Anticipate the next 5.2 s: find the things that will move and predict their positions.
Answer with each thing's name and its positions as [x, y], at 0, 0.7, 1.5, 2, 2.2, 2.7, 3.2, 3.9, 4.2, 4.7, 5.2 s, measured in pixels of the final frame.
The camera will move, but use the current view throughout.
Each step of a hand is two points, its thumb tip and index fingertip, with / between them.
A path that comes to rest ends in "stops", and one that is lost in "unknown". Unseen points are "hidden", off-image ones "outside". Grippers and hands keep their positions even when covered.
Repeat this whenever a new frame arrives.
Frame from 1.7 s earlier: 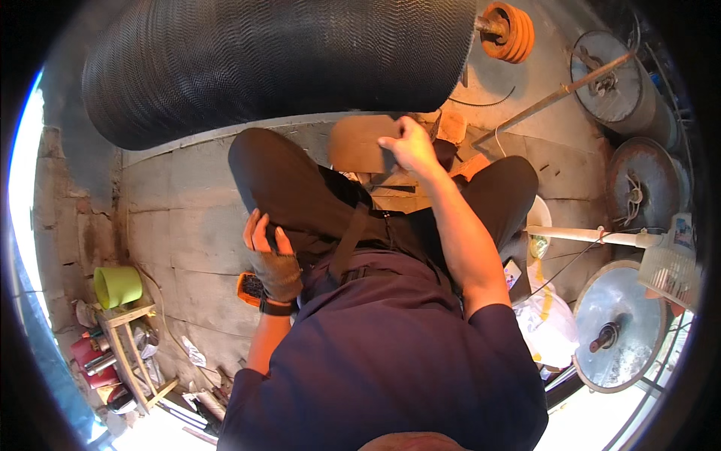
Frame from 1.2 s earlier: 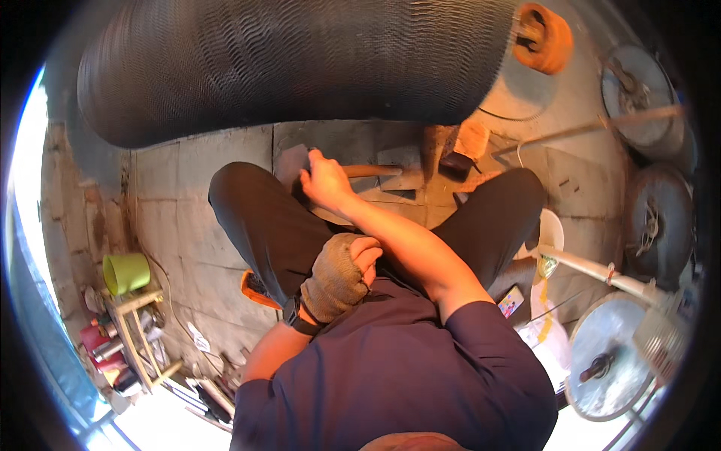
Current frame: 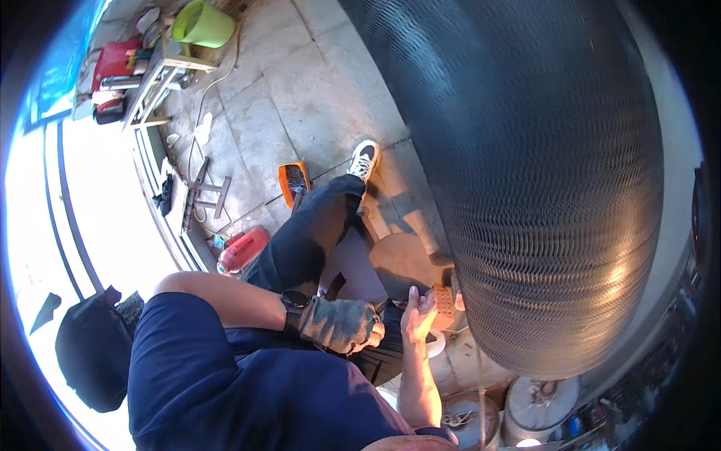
small wooden T-shaped stool: [402, 266] [223, 111] [195, 128] [204, 161] [201, 158] [204, 169] stops
dark cushioned stool: hidden [338, 260] [338, 260] [338, 260] [338, 260] [338, 260] [338, 260] [338, 260] [338, 260] [354, 261] [335, 233]
orange tray of metal pins with a hammer: [294, 183] [294, 183] [294, 183] [294, 183] [294, 183] [294, 183] [294, 183] [294, 183] [294, 183] [299, 192] [274, 186]
left hand: [373, 319]/[365, 323] [282, 130]/[288, 121] [207, 158]/[216, 154] [223, 188]/[227, 185] [227, 182]/[239, 181] [326, 267]/[327, 265] [272, 215]/[277, 214] [351, 196]/[384, 199] [379, 242]/[407, 235] [366, 251]/[380, 244] [344, 213]/[359, 213]
right hand: [414, 290]/[415, 295] [330, 174]/[339, 177] [354, 165]/[357, 167] [349, 175]/[352, 177] [358, 176]/[360, 179] [332, 183]/[347, 177] [221, 79]/[222, 79] [228, 189]/[227, 180] [295, 266]/[289, 259] [288, 187]/[286, 188] [264, 180]/[265, 178]

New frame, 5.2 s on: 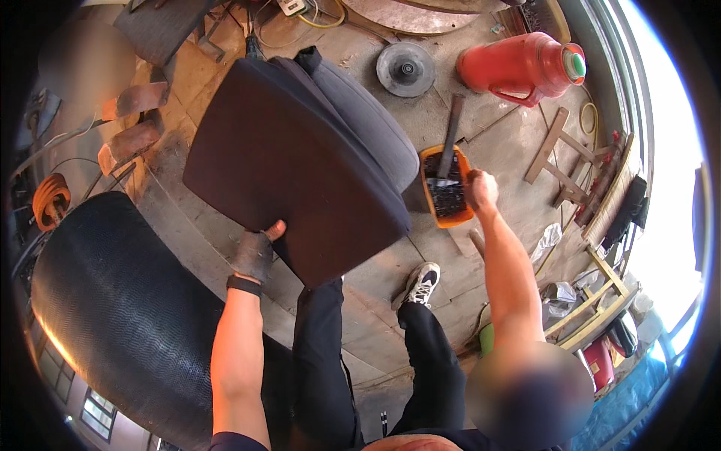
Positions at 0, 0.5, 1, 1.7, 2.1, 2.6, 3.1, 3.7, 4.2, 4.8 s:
dark cushioned stool: [295, 169] [347, 211] [407, 219] [368, 219] [397, 209] [426, 184] [354, 166] stops
orange tray of metal pins with a hammer: [446, 185] [482, 174] hidden hidden hidden hidden hidden hidden hidden hidden
long black-handled screwdriver: hidden [254, 49] [254, 49] [254, 49] [254, 49] [254, 49] [254, 49] [265, 30] [213, 126] [173, 138]
left hand: [284, 223]/[275, 204] [350, 264]/[333, 242] [403, 271]/[388, 248] [385, 256]/[371, 240] [395, 239]/[380, 224] [414, 221]/[381, 210] [281, 263]/[288, 257] [254, 286]/[233, 266] [252, 263]/[235, 245] [244, 282]/[227, 265]
right hand: [468, 180]/[468, 179] [508, 168]/[507, 168] [496, 151]/[484, 163] [434, 189]/[445, 136] [461, 176]/[484, 138] [498, 172]/[526, 141] [265, 123]/[266, 95] [263, 49]/[268, 33] [242, 127]/[224, 113] [196, 137]/[183, 128]

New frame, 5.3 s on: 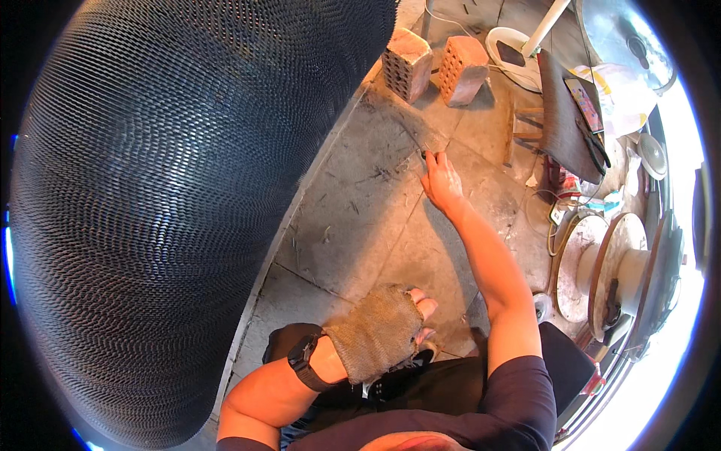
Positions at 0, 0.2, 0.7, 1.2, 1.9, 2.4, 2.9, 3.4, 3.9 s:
long black-handled screwdriver: [419, 148] [427, 162] [429, 219] [435, 251] [423, 224] [410, 190] [401, 204] [445, 187] [433, 152]
bunch of small metal pins: hidden hidden [375, 167] [390, 197] [396, 202] [413, 206] [414, 204] [399, 217] [382, 224]
left hand: [428, 332]/[431, 305] [431, 323]/[434, 295] [353, 179]/[366, 174] [390, 199]/[396, 190] [372, 176]/[418, 184] [383, 187]/[432, 189] [384, 188]/[425, 191] [388, 200]/[399, 201] [375, 214]/[386, 209]
right hand: [429, 175]/[428, 154] [437, 191]/[437, 168] [465, 264]/[459, 234] [466, 288]/[462, 257] [432, 252]/[442, 243] [417, 228]/[424, 223] [414, 240]/[419, 233] [445, 218]/[449, 223] [435, 173]/[447, 178]

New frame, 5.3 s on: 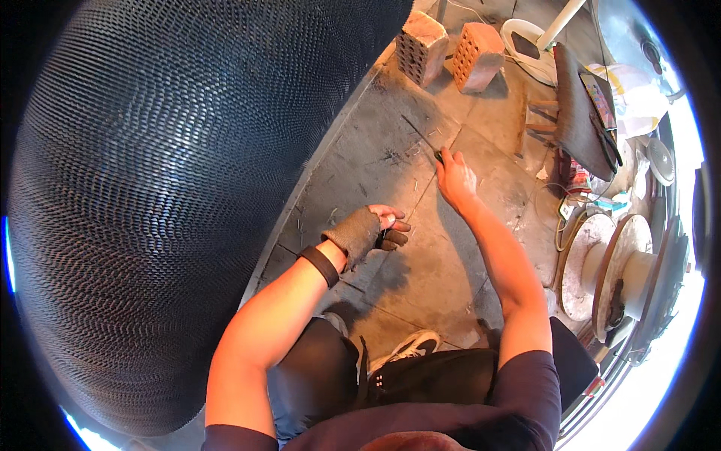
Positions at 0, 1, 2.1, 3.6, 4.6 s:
long black-handled screwdriver: [429, 143] [440, 242] [429, 242] [492, 184] [462, 186]
bunch of small metal pins: [391, 227] [398, 214] [384, 211] [399, 250] [386, 235]
left hand: [395, 216]/[401, 215] [387, 197]/[399, 208] [377, 197]/[390, 200] [406, 243]/[409, 251] [388, 216]/[391, 232]
right hand: [440, 164]/[443, 153] [462, 265]/[462, 245] [457, 266]/[461, 259] [493, 198]/[505, 205] [465, 201]/[473, 208]

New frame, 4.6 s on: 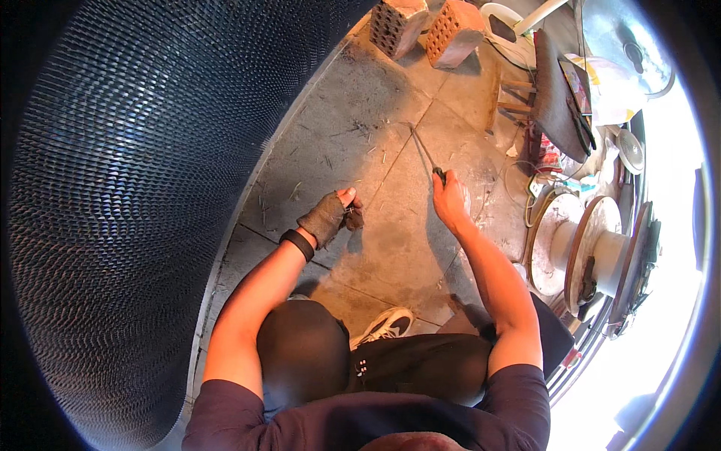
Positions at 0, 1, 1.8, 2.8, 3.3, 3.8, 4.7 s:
long black-handled screwdriver: [430, 159] [398, 237] [470, 188] [399, 177] [391, 174] [394, 229] [394, 151]
bunch of small metal pins: [351, 209] [351, 208] [341, 225] [334, 213] [328, 208] [341, 220] [322, 210]
left hand: [354, 189]/[357, 206] [346, 190]/[356, 205] [347, 213]/[353, 219] [336, 203]/[343, 204] [324, 191]/[334, 197] [349, 209]/[349, 220] [319, 195]/[331, 201]
right hand: [433, 174]/[441, 181] [420, 256]/[423, 247] [472, 201]/[477, 208] [411, 195]/[421, 200] [405, 194]/[415, 198] [417, 242]/[419, 232] [408, 162]/[415, 164]

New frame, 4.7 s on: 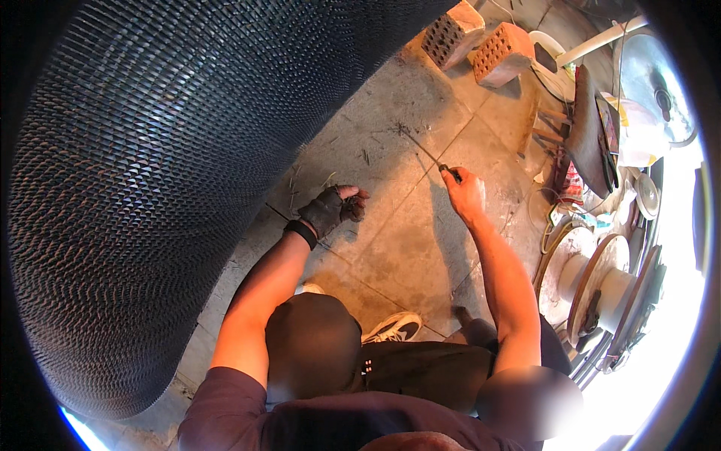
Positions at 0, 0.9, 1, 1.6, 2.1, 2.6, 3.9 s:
long black-handled screwdriver: [431, 158] [405, 204] [410, 213] [408, 192] [406, 217] [430, 209] [452, 251]
bunch of small metal pins: [353, 203] [342, 194] [348, 196] [330, 206] [343, 204] [340, 218] [365, 236]
left hand: [352, 188]/[362, 196] [335, 178]/[345, 185] [343, 178]/[352, 188] [339, 190]/[342, 196] [342, 189]/[348, 197] [350, 209]/[352, 210] [375, 231]/[369, 242]
right hand: [444, 171]/[449, 174] [428, 220]/[431, 213] [433, 228]/[436, 221] [428, 206]/[432, 204] [429, 229]/[431, 222] [448, 224]/[450, 219] [473, 264]/[474, 257]

